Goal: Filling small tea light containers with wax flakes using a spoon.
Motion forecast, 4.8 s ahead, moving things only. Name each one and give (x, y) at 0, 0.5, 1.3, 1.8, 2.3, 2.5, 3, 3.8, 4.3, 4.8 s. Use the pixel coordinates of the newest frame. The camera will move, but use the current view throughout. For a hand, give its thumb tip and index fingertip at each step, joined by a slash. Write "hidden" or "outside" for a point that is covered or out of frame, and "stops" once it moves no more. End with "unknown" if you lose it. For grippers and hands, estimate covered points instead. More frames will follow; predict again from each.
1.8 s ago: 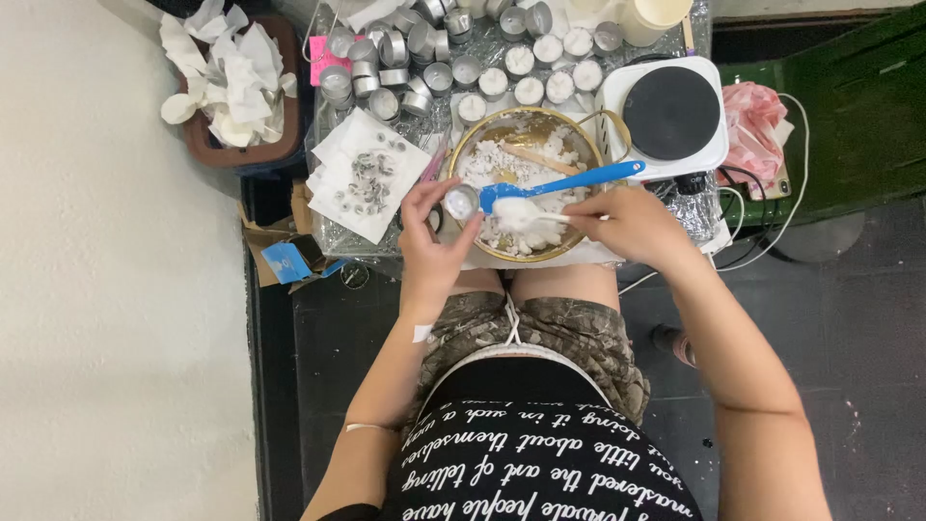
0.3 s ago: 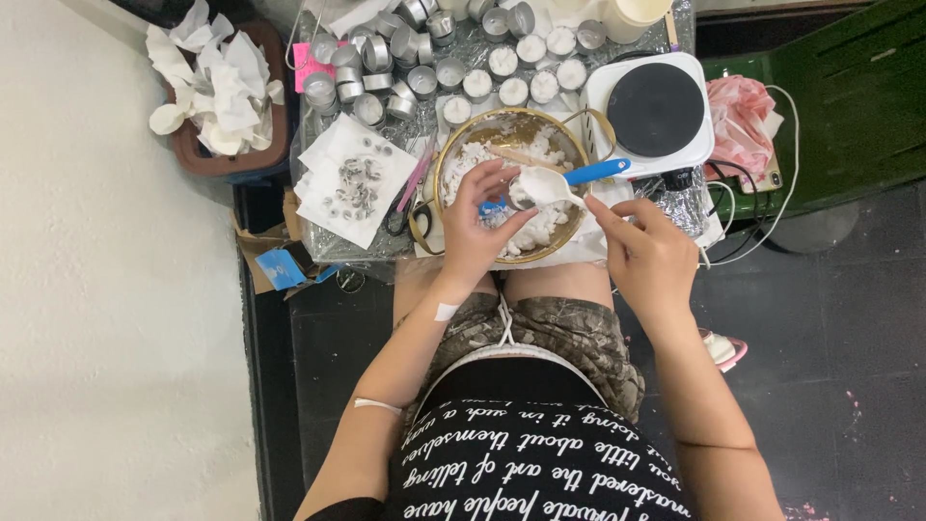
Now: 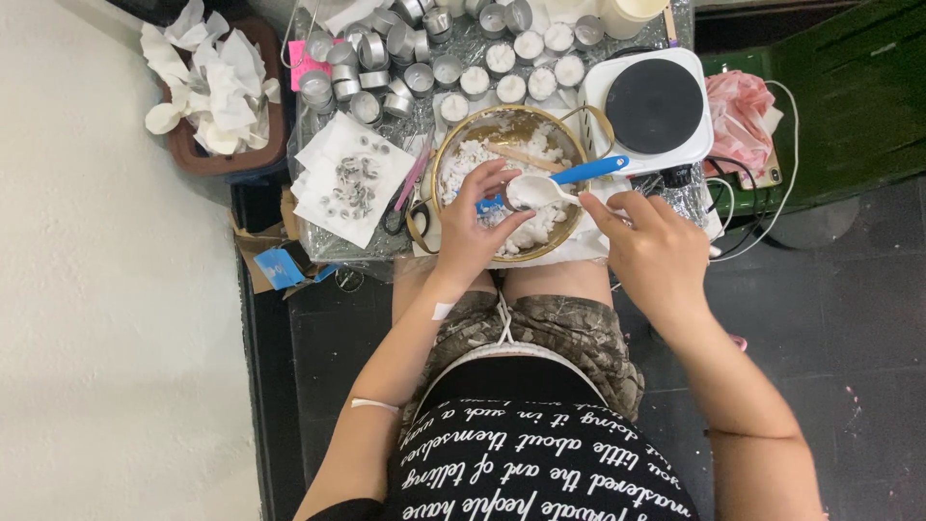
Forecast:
white plastic spoon: (570, 198) (563, 199) (557, 208) (585, 181) (547, 193) (546, 202) (556, 216) (559, 205) (563, 202) (568, 195)
aluminum tea light cup: (517, 195) (509, 192) (503, 203) (501, 195) (494, 194) (493, 190) (501, 191) (500, 189) (498, 198) (502, 200)
left hand: (532, 210)/(501, 161) (515, 214)/(496, 163) (513, 222)/(487, 166) (510, 218)/(482, 159) (507, 212)/(471, 148) (507, 216)/(473, 147) (504, 221)/(482, 158) (505, 206)/(475, 154) (501, 223)/(492, 156) (518, 223)/(502, 161)
right hand: (618, 225)/(584, 198) (600, 211)/(574, 193) (586, 213)/(566, 198) (611, 196)/(600, 176) (568, 207)/(563, 191) (564, 213)/(560, 200) (576, 226)/(570, 214) (593, 223)/(571, 203) (608, 205)/(582, 195) (606, 207)/(585, 192)

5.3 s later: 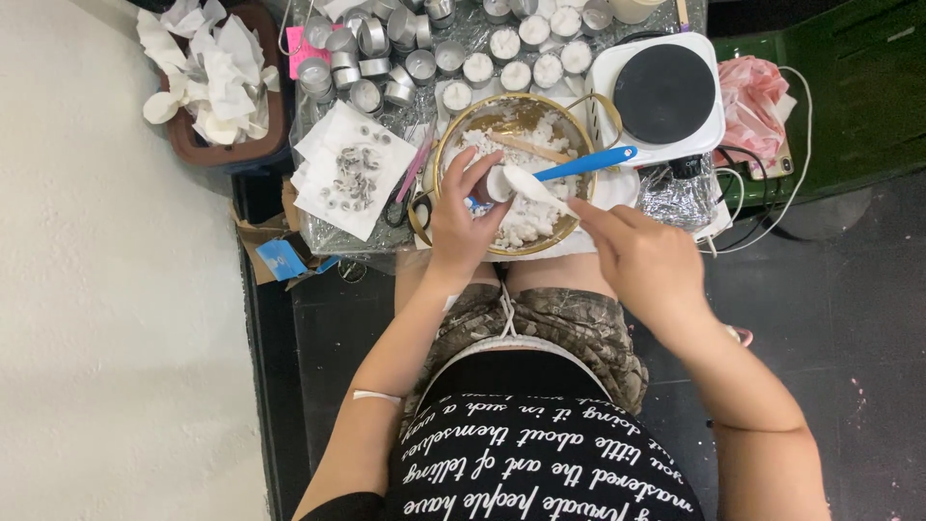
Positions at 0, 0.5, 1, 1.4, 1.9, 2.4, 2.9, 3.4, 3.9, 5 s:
white plastic spoon: (563, 207) (548, 214) (555, 217) (571, 209) (558, 196) (564, 197) (563, 196) (569, 204) (551, 216) (582, 206)
aluminum tea light cup: (496, 184) (496, 184) (490, 185) (491, 180) (500, 194) (499, 200) (501, 201) (500, 201) (493, 200) (548, 180)
left hand: (514, 199)/(473, 148) (509, 192)/(468, 153) (506, 194)/(462, 149) (510, 192)/(457, 134) (506, 216)/(483, 122) (511, 221)/(486, 120) (510, 228)/(489, 121) (510, 227)/(488, 125) (522, 213)/(466, 133) (376, 135)/(376, 121)
right hand: (595, 232)/(572, 201) (572, 243)/(558, 209) (582, 240)/(567, 215) (596, 226)/(581, 206) (611, 208)/(573, 189) (607, 209)/(581, 192) (603, 205)/(580, 188) (598, 211)/(581, 200) (556, 212)/(540, 192) (574, 176)/(557, 158)

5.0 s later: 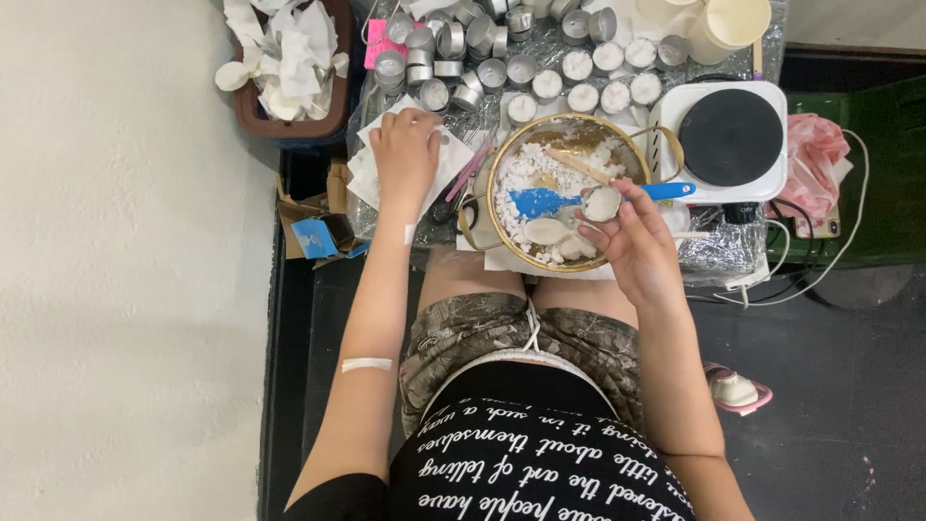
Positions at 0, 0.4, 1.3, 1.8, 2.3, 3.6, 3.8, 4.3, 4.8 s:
aluminum tea light cup: (602, 204) (592, 209) (591, 207) (585, 217) (609, 211) (583, 222) stops
small wick with metal base: hidden hidden (552, 185) (571, 206) (596, 196) (577, 211) (578, 211) (582, 212) (586, 218)
left hand: (438, 132)/(440, 119) (445, 144)/(436, 136) (538, 191)/(546, 178) (566, 219)/(568, 199) (543, 208)/(545, 203) (572, 218)/(571, 211) (573, 217)/(573, 209) stops
right hand: (629, 204)/(614, 184) (619, 207)/(602, 189) (618, 193)/(598, 193) (582, 210)/(576, 210) (621, 196)/(614, 199) (587, 213)/(574, 203) (589, 209)/(580, 209) (593, 205)/(575, 204) (614, 214)/(581, 185)

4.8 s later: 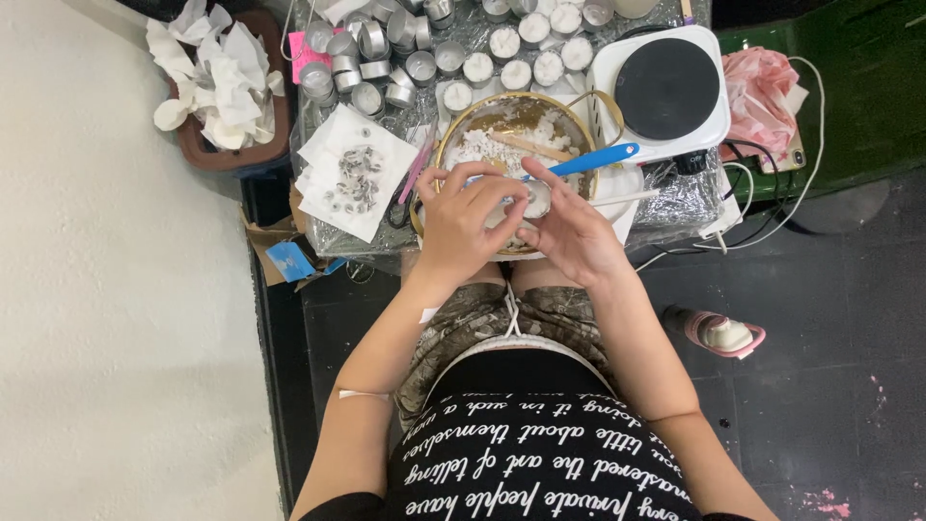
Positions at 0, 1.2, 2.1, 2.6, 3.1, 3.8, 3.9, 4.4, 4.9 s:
white plastic spoon: (596, 201) (596, 201) (596, 201) (596, 201) (596, 201) (567, 207) (562, 201) (594, 203) (543, 205)
aluminum tea light cup: (534, 200) (525, 204) (523, 209) (524, 201) (518, 207) (463, 190) (473, 190) (480, 189) (473, 183)
small wick with metal base: (528, 198) (524, 201) (524, 201) (524, 201) (518, 207) (463, 190) (473, 190) (480, 189) (473, 183)
left hand: (524, 201)/(518, 194) (503, 202)/(516, 199) (507, 204)/(511, 200) (524, 232)/(510, 177) (533, 230)/(516, 171) (486, 201)/(463, 156) (491, 204)/(458, 152) (497, 211)/(464, 160) (500, 206)/(447, 155)
right hand: (558, 189)/(525, 165) (549, 195)/(519, 178) (541, 196)/(517, 179) (553, 187)/(521, 175) (545, 201)/(527, 183) (608, 192)/(610, 182) (598, 191)/(589, 191) (634, 194)/(617, 198) (582, 188)/(566, 197)

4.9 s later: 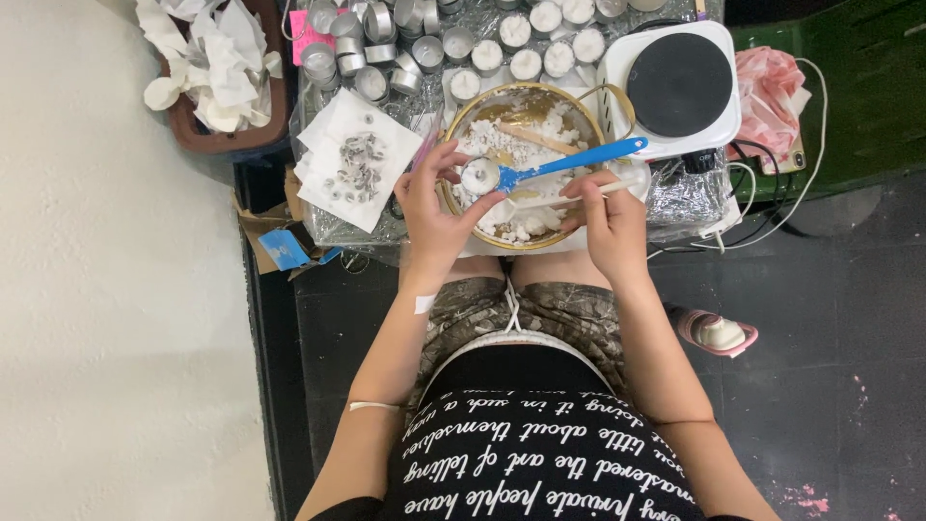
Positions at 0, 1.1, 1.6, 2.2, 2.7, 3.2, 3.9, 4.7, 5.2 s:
white plastic spoon: (556, 200) (557, 208) (630, 194) (625, 215) (606, 220) (605, 210) hidden hidden hidden
aluminum tea light cup: (480, 175) (470, 174) (505, 178) (527, 166) (535, 166) (519, 156) (515, 175) (521, 179) (519, 186)
small wick with metal base: (480, 175) (471, 174) (506, 178) (527, 166) hidden hidden hidden hidden hidden
left hand: (507, 199)/(455, 145) (499, 188)/(439, 143) (520, 203)/(498, 158) (541, 192)/(516, 147) (557, 187)/(520, 151) (531, 184)/(512, 133) (516, 186)/(519, 145) (512, 176)/(525, 152) (513, 177)/(521, 155)
right hand: (590, 182)/(573, 191) (586, 199)/(571, 201) (690, 203)/(668, 199) (667, 258)/(655, 232) (636, 268)/(624, 243) (646, 207)/(632, 202) (538, 171)/(532, 147) (530, 186)/(534, 164) (530, 176)/(530, 169)

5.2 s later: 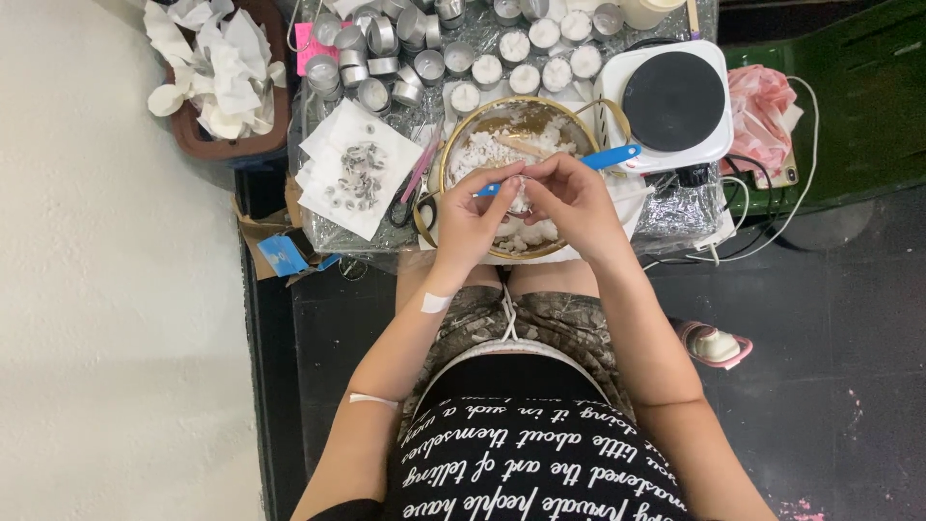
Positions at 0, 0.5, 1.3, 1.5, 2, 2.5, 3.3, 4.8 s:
white plastic spoon: hidden hidden hidden hidden hidden (566, 208) (566, 208) (596, 190)
aluminum tea light cup: (518, 194) (514, 188) (518, 184) (509, 186) (504, 184) (480, 19) (481, 35) (481, 35)
aluminum tea light cup: (457, 58) (457, 58) (457, 58) (457, 58) (457, 58) (457, 58) (457, 58) (519, 211)
left hand: (513, 184)/(521, 164) (514, 198)/(515, 159) (522, 208)/(516, 156) (519, 210)/(506, 163) (512, 206)/(508, 161) (481, 36)/outside (458, 78)/(446, 45) (534, 237)/(510, 197)
right hand: (529, 184)/(529, 178) (527, 198)/(523, 172) (529, 193)/(528, 176) (549, 181)/(548, 156) (532, 201)/(539, 197) (525, 214)/(520, 194) (557, 214)/(559, 195) (608, 203)/(605, 186)

